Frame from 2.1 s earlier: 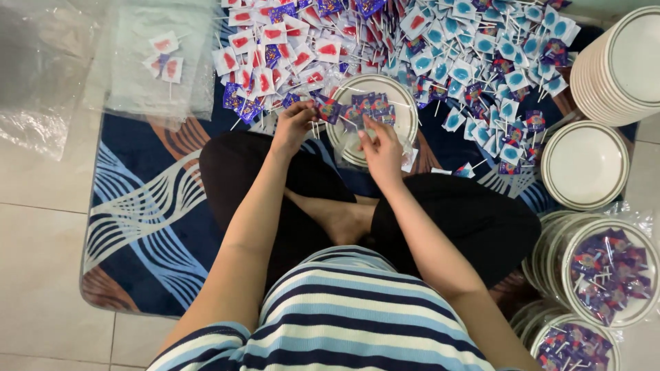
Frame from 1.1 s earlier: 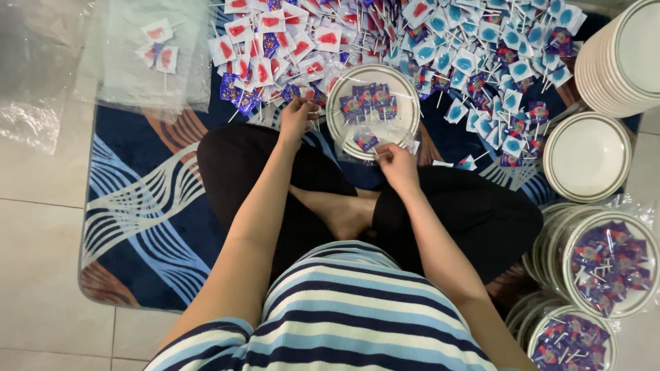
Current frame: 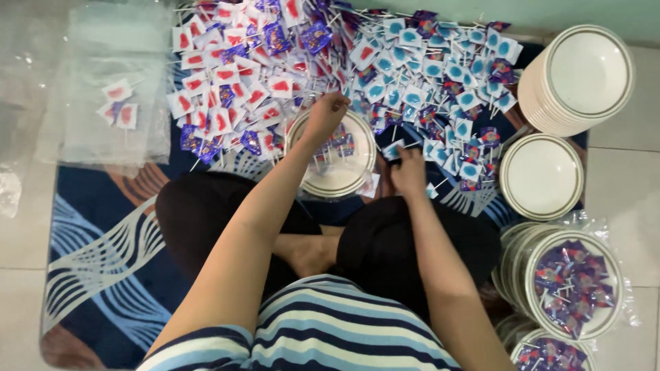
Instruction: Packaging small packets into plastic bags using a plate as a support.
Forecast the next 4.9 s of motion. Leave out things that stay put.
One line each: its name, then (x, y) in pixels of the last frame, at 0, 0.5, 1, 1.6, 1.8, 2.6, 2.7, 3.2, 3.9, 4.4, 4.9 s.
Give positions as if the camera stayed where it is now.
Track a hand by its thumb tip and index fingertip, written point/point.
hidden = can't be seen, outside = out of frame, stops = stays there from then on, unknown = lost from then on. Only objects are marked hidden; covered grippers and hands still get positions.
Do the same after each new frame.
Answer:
blue and purple lollipop packet: (393, 151) (388, 157) (400, 145) (338, 188) (341, 181) (314, 170) (315, 171) (341, 182) hidden hidden hidden
purple-wrapped lollipop: hidden hidden (352, 90) (272, 137) (272, 143) (309, 153) (310, 152) hidden hidden hidden hidden
blue and purple lollipop packet: hidden hidden hidden hidden hidden hidden hidden hidden (429, 152) (418, 143) (410, 143)
left hand: (346, 109)/(350, 104) (372, 118)/(374, 107) (359, 97)/(356, 87) (265, 139)/(264, 134) (266, 144)/(264, 135) (314, 168)/(312, 151) (314, 168)/(313, 151) (287, 143)/(292, 138) (331, 120)/(333, 115) (370, 113)/(391, 95) (371, 101)/(383, 87)
right hand: (395, 166)/(397, 147) (400, 160)/(403, 152) (406, 160)/(410, 159) (355, 202)/(357, 198) (351, 193)/(357, 193) (338, 169)/(338, 163) (336, 177)/(337, 172) (357, 196)/(360, 200) (403, 170)/(405, 163) (405, 166)/(410, 151) (396, 160)/(403, 141)

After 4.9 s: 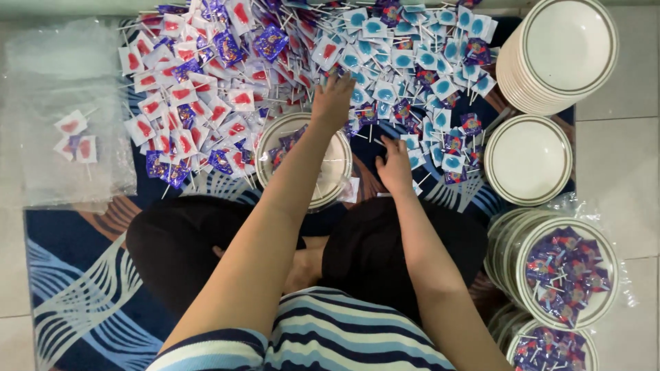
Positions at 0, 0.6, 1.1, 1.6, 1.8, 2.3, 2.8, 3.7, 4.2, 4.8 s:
blue and purple lollipop packet: (389, 140) (378, 143) (349, 164) (326, 176) (320, 175) (313, 159) hidden hidden hidden hidden
purple-wrapped lollipop: hidden hidden (265, 117) (261, 149) (263, 153) (275, 142) hidden hidden hidden hidden
blue and purple lollipop packet: hidden (414, 161) (414, 161) (414, 161) (414, 161) (414, 161) (414, 161) (411, 161) (380, 165) (345, 157)
left hand: (343, 99)/(354, 83) (323, 97)/(322, 96) (263, 148)/(262, 141) (261, 169)/(259, 166) (264, 173)/(261, 170) (267, 160)/(264, 156) (293, 205)/(292, 204) (321, 207)/(313, 180) (319, 207)/(313, 183) (309, 191)/(305, 179)
right hand: (378, 158)/(382, 137) (368, 165)/(370, 162) (357, 187)/(355, 180) (333, 197)/(333, 193) (332, 195)/(335, 193) (312, 207)/(319, 188) (352, 197)/(348, 192) (424, 172)/(422, 152) (405, 172)/(402, 157) (361, 184)/(364, 177)

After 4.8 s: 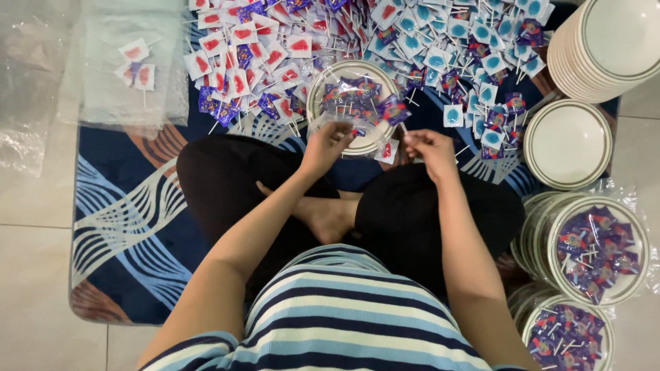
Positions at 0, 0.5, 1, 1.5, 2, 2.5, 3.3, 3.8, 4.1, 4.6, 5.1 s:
blue and purple lollipop packet: (393, 109) (336, 127) (354, 130) hidden hidden hidden hidden hidden hidden hidden hidden
blue and purple lollipop packet: (453, 115) (453, 115) (453, 115) (450, 116) (427, 133) (411, 140) (327, 128) hidden hidden hidden hidden
blue and purple lollipop packet: (492, 139) (492, 139) (492, 139) (492, 139) (492, 139) (492, 139) (492, 139) (484, 137) (481, 136) (448, 132) (437, 123)
left hand: (355, 136)/(351, 126) (335, 130)/(334, 127) (348, 141)/(339, 127) (354, 161)/(351, 137) (351, 161)/(350, 142) (350, 154)/(351, 145) (329, 145)/(329, 143) (339, 154)/(338, 134) (343, 158)/(345, 133) (343, 155)/(340, 135) (345, 157)/(344, 140)
right hand: (404, 139)/(407, 133) (412, 130)/(415, 127) (444, 134)/(443, 133) (445, 137)/(449, 118) (419, 145)/(426, 120) (419, 134)/(415, 138) (396, 142)/(392, 140) (471, 131)/(469, 128) (476, 144)/(486, 128) (459, 141)/(459, 130) (435, 135)/(437, 133)

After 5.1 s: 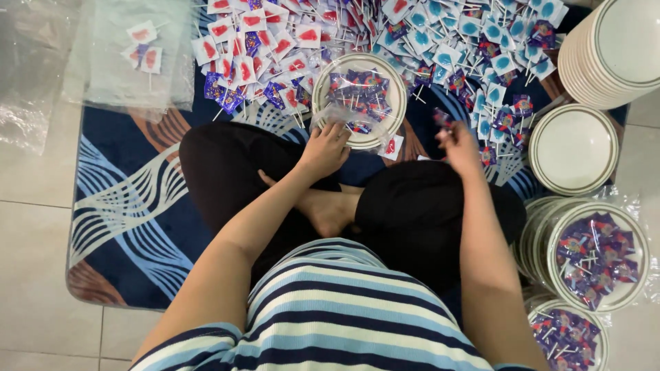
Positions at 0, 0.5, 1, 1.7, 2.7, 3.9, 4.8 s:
blue and purple lollipop packet: (443, 120) (356, 131) hidden hidden hidden hidden hidden
blue and purple lollipop packet: hidden hidden hidden (471, 126) (452, 112) (374, 142) (360, 123)
left hand: (349, 150)/(349, 132) (331, 126)/(330, 116) (327, 126)/(328, 126) (346, 129)/(330, 121) (411, 90)/(412, 81) (302, 98)/(300, 97) (298, 115)/(302, 108)
right hand: (441, 132)/(443, 130) (358, 143)/(358, 140) (353, 131)/(355, 132) (461, 134)/(475, 125) (446, 122)/(455, 116) (390, 165)/(389, 160) (359, 136)/(362, 132)

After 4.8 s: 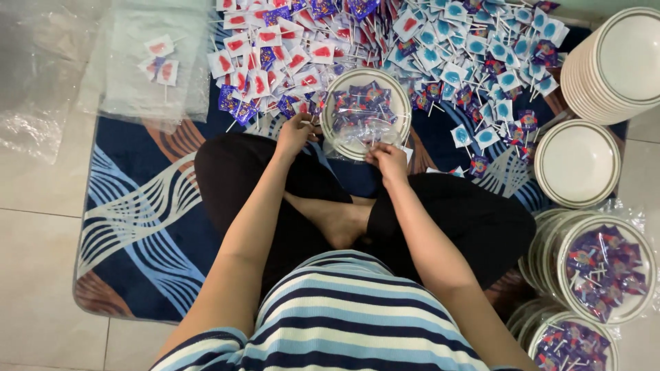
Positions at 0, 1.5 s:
left hand: (312, 126)/(316, 119) (376, 153)/(378, 141)
right hand: (370, 147)/(373, 143) (464, 157)/(470, 150)

